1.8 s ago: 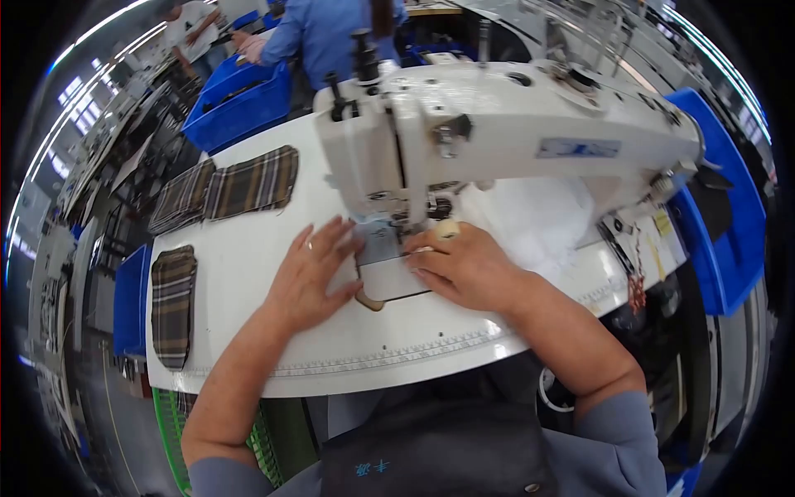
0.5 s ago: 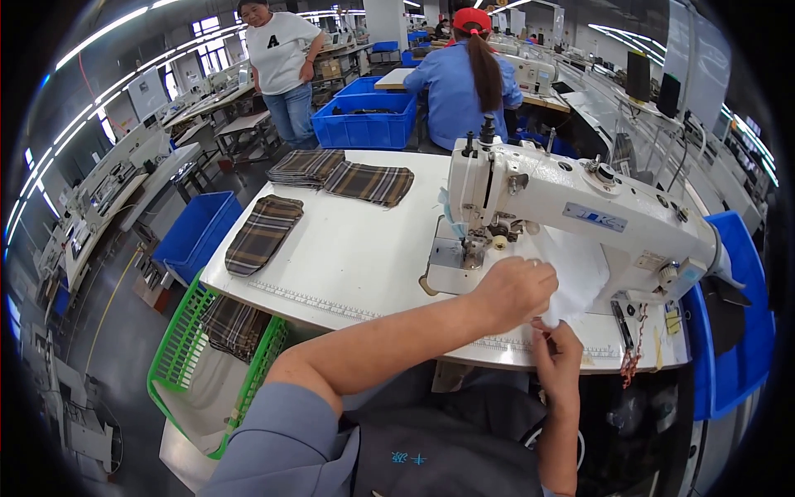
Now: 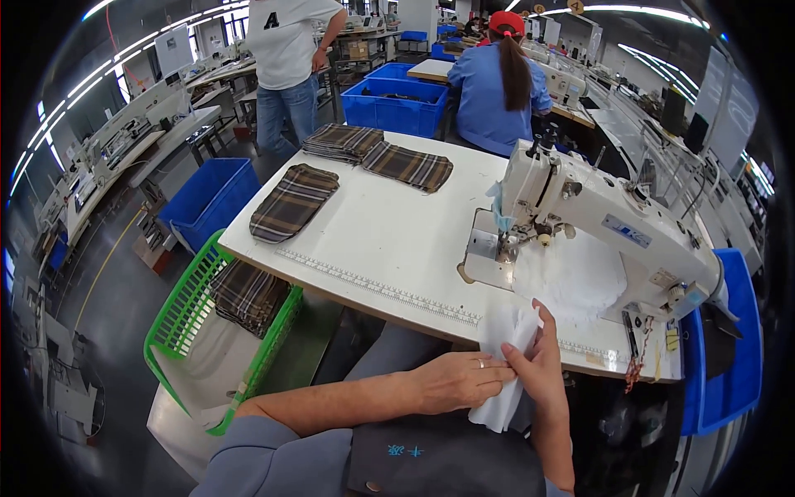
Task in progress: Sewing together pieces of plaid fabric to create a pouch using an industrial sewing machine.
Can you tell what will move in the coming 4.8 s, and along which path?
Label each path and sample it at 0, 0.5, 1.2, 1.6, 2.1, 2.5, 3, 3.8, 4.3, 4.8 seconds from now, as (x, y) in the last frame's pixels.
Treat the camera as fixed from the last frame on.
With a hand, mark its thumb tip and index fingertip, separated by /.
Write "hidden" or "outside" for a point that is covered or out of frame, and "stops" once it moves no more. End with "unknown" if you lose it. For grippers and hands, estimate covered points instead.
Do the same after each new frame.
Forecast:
white lining piece: (504, 363) (488, 353) (449, 343) (465, 349) (449, 312) (448, 321) (449, 320) (466, 272) (484, 296) (474, 285)
plaid fabric piece: (293, 203) (293, 203) (293, 203) (293, 203) (293, 203) (299, 197) (299, 198) (449, 332) (452, 324) (464, 331)
left hand: (485, 395)/(498, 381) (501, 372)/(503, 323) (455, 333)/(453, 289) (469, 320)/(472, 296) (380, 268)/(383, 241) (302, 229)/(292, 218) (295, 209)/(291, 208) (466, 279)/(458, 260) (466, 289)/(459, 285) (456, 304)/(452, 294)
right hand: (503, 344)/(531, 302) (505, 324)/(517, 288) (467, 302)/(453, 294) (477, 327)/(483, 294) (484, 284)/(468, 295) (475, 287)/(492, 259) (481, 295)/(475, 290) (472, 310)/(475, 307) (476, 316)/(479, 312) (485, 314)/(487, 315)

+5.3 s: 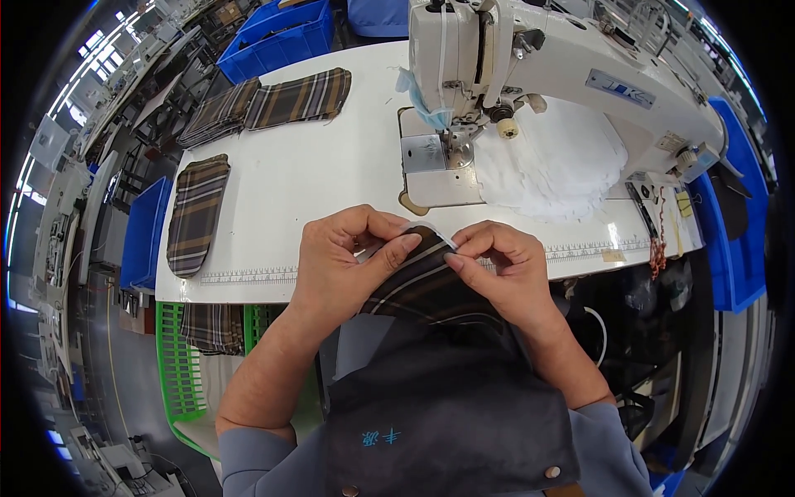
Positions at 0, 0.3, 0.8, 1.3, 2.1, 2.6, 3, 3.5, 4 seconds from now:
white lining piece: (440, 236) (444, 244) (445, 246) (469, 299) (465, 262) hidden hidden hidden hidden
plaid fabric piece: (429, 281) (425, 284) (424, 279) (407, 257) (422, 195) (432, 166) (444, 188) (448, 193) (441, 185)
left hand: (411, 242)/(403, 240) (411, 240)/(394, 238) (406, 234)/(407, 221) (415, 186)/(412, 182) (438, 147)/(437, 122) (443, 259)/(447, 215) (439, 261)/(444, 254) (442, 271)/(450, 263) (437, 260)/(444, 244)
right hand: (451, 263)/(456, 260) (447, 264)/(456, 263) (444, 264)/(455, 263) (458, 236)/(438, 219) (467, 186)/(454, 176) (470, 205)/(464, 186) (473, 290)/(475, 263) (475, 288)/(472, 270) (468, 263)/(467, 245)

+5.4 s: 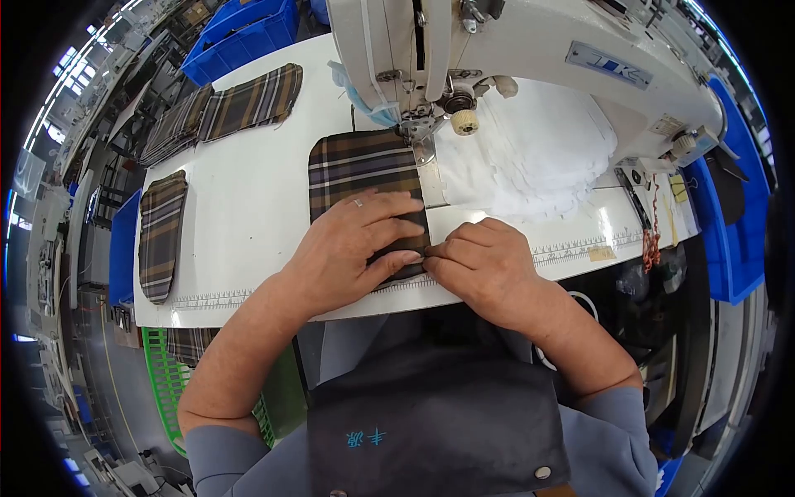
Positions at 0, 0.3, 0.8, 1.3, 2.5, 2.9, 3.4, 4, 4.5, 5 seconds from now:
plaid fabric piece: (365, 193) (366, 201) (361, 166) (341, 130) (326, 168) (317, 141) (349, 204) (363, 206) (362, 169) (342, 125)
left hand: (410, 269)/(413, 241) (410, 260)/(422, 212) (405, 244)/(418, 201) (398, 188)/(405, 173) (389, 217)/(407, 202) (388, 174)/(399, 162) (405, 198)/(405, 163) (401, 279)/(418, 230) (398, 247)/(417, 222) (388, 179)/(399, 170)
right hand: (447, 279)/(439, 267) (442, 287)/(439, 268) (439, 245)/(436, 231) (431, 194)/(426, 175) (433, 195)/(424, 171) (430, 191)/(420, 163) (430, 191)/(423, 162) (427, 205)/(425, 165) (428, 203)/(425, 167) (429, 195)/(422, 163)

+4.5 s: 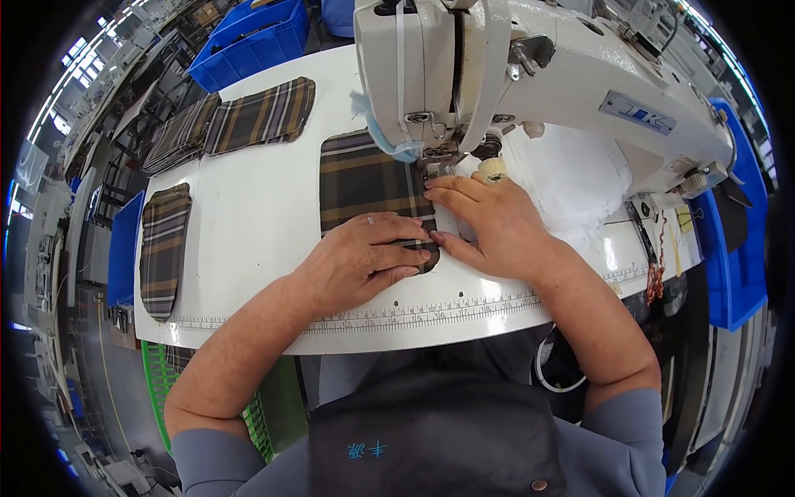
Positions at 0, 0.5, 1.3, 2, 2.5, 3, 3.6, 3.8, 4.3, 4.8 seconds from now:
plaid fabric piece: (375, 199) (351, 151) (339, 215) (332, 166) (322, 160) (316, 257) (237, 256) (256, 276) (274, 315) (268, 341)
black thread snips: (641, 231) (641, 231) (641, 231) (641, 231) (641, 231) (641, 231) (641, 231) (641, 231) (633, 218) (619, 233)
left hand: (409, 280)/(429, 255) (401, 209)/(412, 199) (411, 239)/(415, 203) (403, 206)/(414, 189) (412, 184)/(396, 144) (437, 307)/(414, 224) (220, 275)/(230, 263) (262, 318)/(274, 302) (332, 354)/(318, 318) (345, 343)/(334, 309)
right hand: (441, 237)/(439, 198) (442, 228)/(436, 195) (446, 228)/(441, 196) (446, 228)/(440, 195) (446, 227)/(437, 193) (452, 219)/(440, 188) (451, 219)/(444, 194) (479, 219)/(469, 202) (632, 228)/(636, 215) (623, 239)/(622, 236)

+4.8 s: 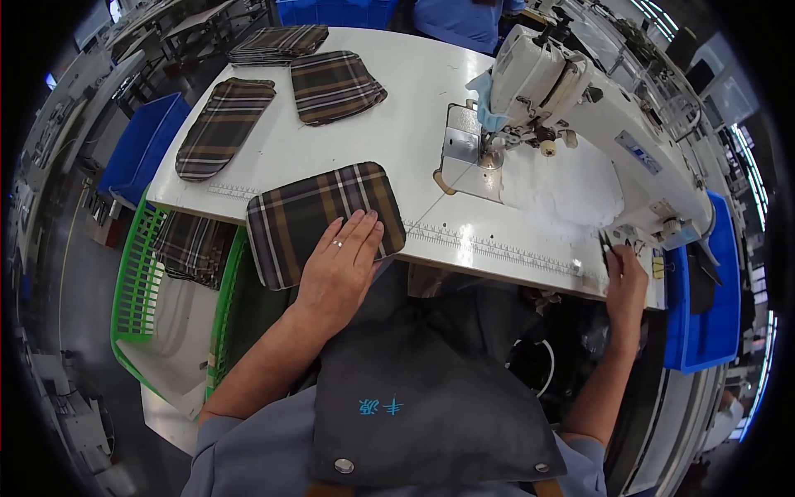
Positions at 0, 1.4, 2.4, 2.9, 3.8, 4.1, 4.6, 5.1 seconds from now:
plaid fabric piece: (323, 221) (323, 31) (399, 114) (363, 98) (363, 98) (363, 98) (363, 98) (372, 97)
thin stack of lined plaid panels: (335, 87) (335, 87) (394, 119) (359, 95) (359, 95) (359, 95) (359, 95) (369, 94)
thick stack of lined plaid panels: (278, 45) (278, 45) (278, 45) (278, 45) (278, 45) (284, 47) (258, 49) (259, 45)
black thread snips: (607, 250) (530, 240) (568, 243) stops
left hand: (371, 263)/(381, 225) (278, 35)/(299, 20) (410, 144)/(407, 108) (361, 72)/(326, 48) (329, 87)/(324, 51) (279, 75)/(278, 47) (294, 55)/(273, 52) (345, 95)/(320, 70)
right hand: (609, 255)/(608, 253) (524, 245)/(531, 231) (557, 249)/(569, 230) (411, 187)/(431, 145) (415, 150)/(443, 115) (414, 152)/(435, 120) (415, 153)/(435, 121) (418, 143)/(451, 112)

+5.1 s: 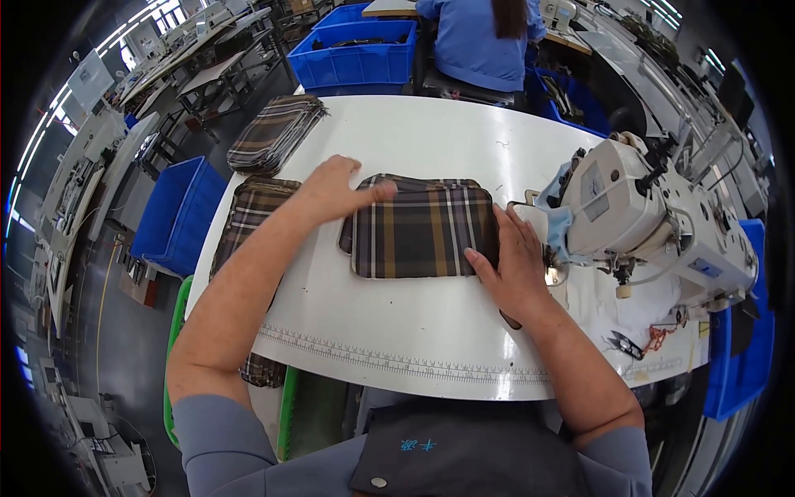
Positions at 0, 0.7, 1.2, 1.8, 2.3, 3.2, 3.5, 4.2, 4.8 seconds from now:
plaid fabric piece: (422, 232) hidden hidden (440, 220) (429, 226) (422, 264) (335, 119) (273, 123) (276, 123)
thin stack of lined plaid panels: (417, 227) (418, 285) (435, 241) (440, 217) (429, 223) (422, 262) (335, 119) (277, 127) (279, 126)
left hand: (382, 193)/(348, 158) (368, 259)/(360, 218) (390, 231)/(374, 202) (388, 213)/(372, 187) (404, 249)/(378, 211) (396, 284)/(392, 253) (302, 142)/(300, 134) (259, 141)/(259, 139) (291, 150)/(273, 129)
right hand: (472, 251)/(503, 206) (462, 273)/(458, 235) (478, 252)/(480, 228) (487, 235)/(483, 214) (476, 249)/(483, 218) (475, 252)/(466, 247) (483, 245)/(476, 225) (467, 258)/(459, 247) (465, 257)/(453, 250)

